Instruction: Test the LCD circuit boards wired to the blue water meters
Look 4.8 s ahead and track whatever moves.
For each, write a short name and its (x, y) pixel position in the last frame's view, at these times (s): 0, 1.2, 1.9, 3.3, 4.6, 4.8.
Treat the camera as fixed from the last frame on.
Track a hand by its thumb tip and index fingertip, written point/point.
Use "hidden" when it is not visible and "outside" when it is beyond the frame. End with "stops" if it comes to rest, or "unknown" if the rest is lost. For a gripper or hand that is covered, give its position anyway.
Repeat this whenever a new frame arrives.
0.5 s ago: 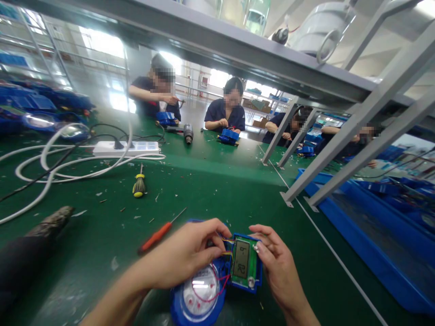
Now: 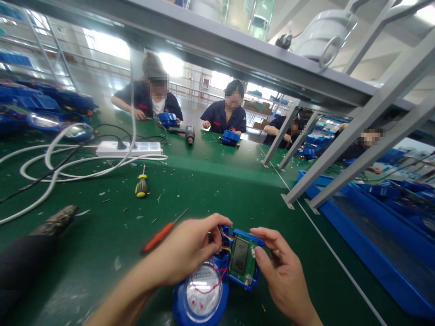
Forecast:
blue water meter body: (203, 279) (201, 274) (201, 274) (199, 279) (203, 267) (207, 267)
green LCD circuit board in blue holder: (245, 259) (243, 261) (242, 261) (239, 249) (234, 302) (236, 302)
left hand: (221, 246)/(233, 228) (204, 211)/(209, 202) (202, 207)/(193, 226) (216, 245)/(211, 253) (194, 293)/(179, 260) (199, 288)/(184, 258)
right hand: (255, 247)/(251, 234) (254, 243)/(249, 232) (256, 241)/(249, 231) (253, 231)/(246, 228) (254, 319)/(237, 267) (255, 320)/(239, 266)

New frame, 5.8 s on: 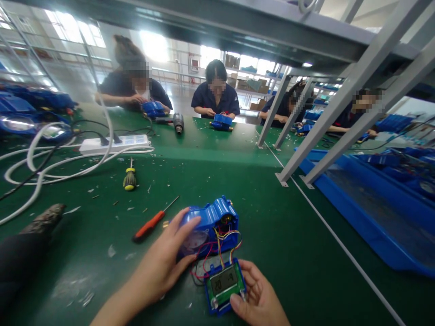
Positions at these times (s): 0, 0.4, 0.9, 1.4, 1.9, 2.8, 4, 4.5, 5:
blue water meter body: (209, 227) (212, 215) stops
green LCD circuit board in blue holder: (225, 286) (206, 278) (196, 279) (201, 282) (209, 279) (210, 278) (207, 279) (208, 277) (212, 275)
left hand: (187, 249)/(196, 221) (191, 233)/(201, 215) (180, 240)/(185, 239) (208, 252)/(211, 257) (211, 253)/(213, 261) (213, 246)/(212, 254) (209, 243)/(208, 252) (202, 260)/(207, 239) (205, 255)/(206, 239)
right hand: (233, 301)/(231, 266) (213, 297)/(217, 268) (206, 298)/(207, 267) (214, 277)/(214, 269) (214, 249)/(215, 249) (215, 244)/(218, 248) (236, 241)/(231, 241) (235, 241)/(236, 247) (208, 309)/(215, 256)

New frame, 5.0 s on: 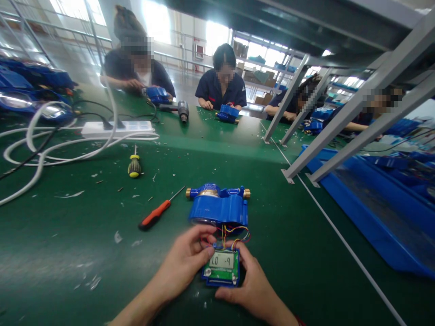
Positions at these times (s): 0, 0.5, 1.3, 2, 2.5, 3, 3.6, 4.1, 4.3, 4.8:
left hand: (215, 247)/(215, 231) (208, 236)/(213, 234) (207, 246)/(204, 248) (226, 254)/(215, 238) (217, 256)/(213, 243) (219, 255)/(215, 244) (220, 257)/(216, 245) (223, 254)/(217, 246) (221, 255)/(217, 246) (225, 256)/(216, 247)
right hand: (219, 300)/(224, 248) (219, 299)/(223, 248) (219, 295)/(227, 246) (208, 295)/(221, 247) (206, 299)/(220, 247) (206, 299)/(221, 249) (205, 297)/(222, 248) (204, 298)/(222, 248) stops

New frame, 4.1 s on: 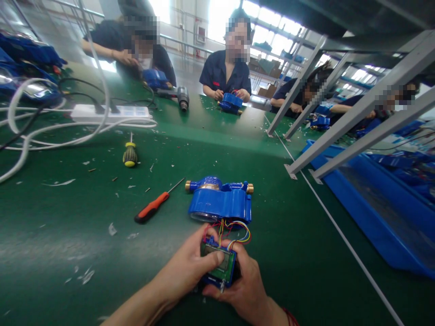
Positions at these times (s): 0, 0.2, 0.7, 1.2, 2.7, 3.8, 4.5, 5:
left hand: (225, 252)/(218, 242) (224, 253)/(218, 242) (227, 254)/(218, 243) (221, 251)/(217, 243) (215, 248)/(219, 234) (224, 244)/(219, 236) (209, 248)/(216, 233) (214, 248)/(215, 236)
right hand: (204, 298)/(224, 245) (204, 299)/(222, 246) (204, 300)/(224, 245) (205, 294)/(220, 243) (213, 291)/(223, 240) (209, 305)/(225, 243) (221, 292)/(227, 233) (217, 297)/(225, 234)

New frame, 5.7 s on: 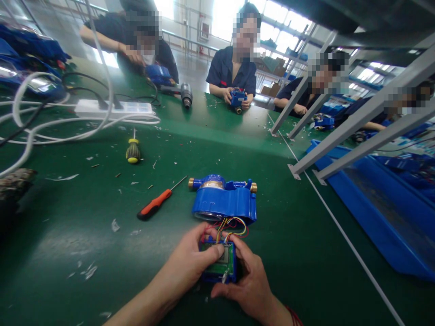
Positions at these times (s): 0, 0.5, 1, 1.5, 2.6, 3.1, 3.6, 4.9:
left hand: (224, 245)/(221, 239) (228, 247)/(221, 239) (224, 257)/(222, 238) (218, 245)/(220, 239) (211, 229)/(219, 242) (214, 231)/(220, 241) (212, 228)/(218, 239) (223, 251)/(218, 241)
right hand: (213, 302)/(229, 236) (211, 305)/(230, 239) (213, 286)/(227, 239) (217, 298)/(233, 233) (230, 304)/(235, 228) (237, 299)/(235, 228) (232, 299)/(233, 231) (207, 290)/(227, 241)

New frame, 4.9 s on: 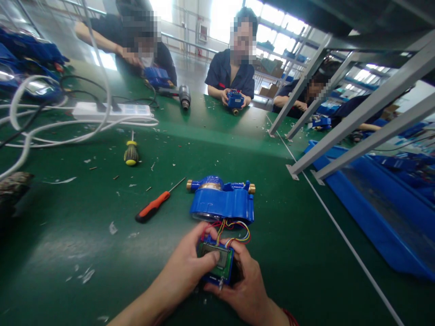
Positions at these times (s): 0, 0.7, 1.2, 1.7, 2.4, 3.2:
left hand: (221, 253)/(216, 242) (225, 251)/(218, 242) (220, 232)/(219, 241) (194, 216)/(202, 226) (189, 214)/(191, 218) (200, 270)/(212, 273)
right hand: (205, 292)/(226, 242) (205, 293)/(226, 244) (205, 291)/(225, 242) (215, 296)/(228, 241) (220, 296)/(230, 240) (216, 297)/(231, 246)

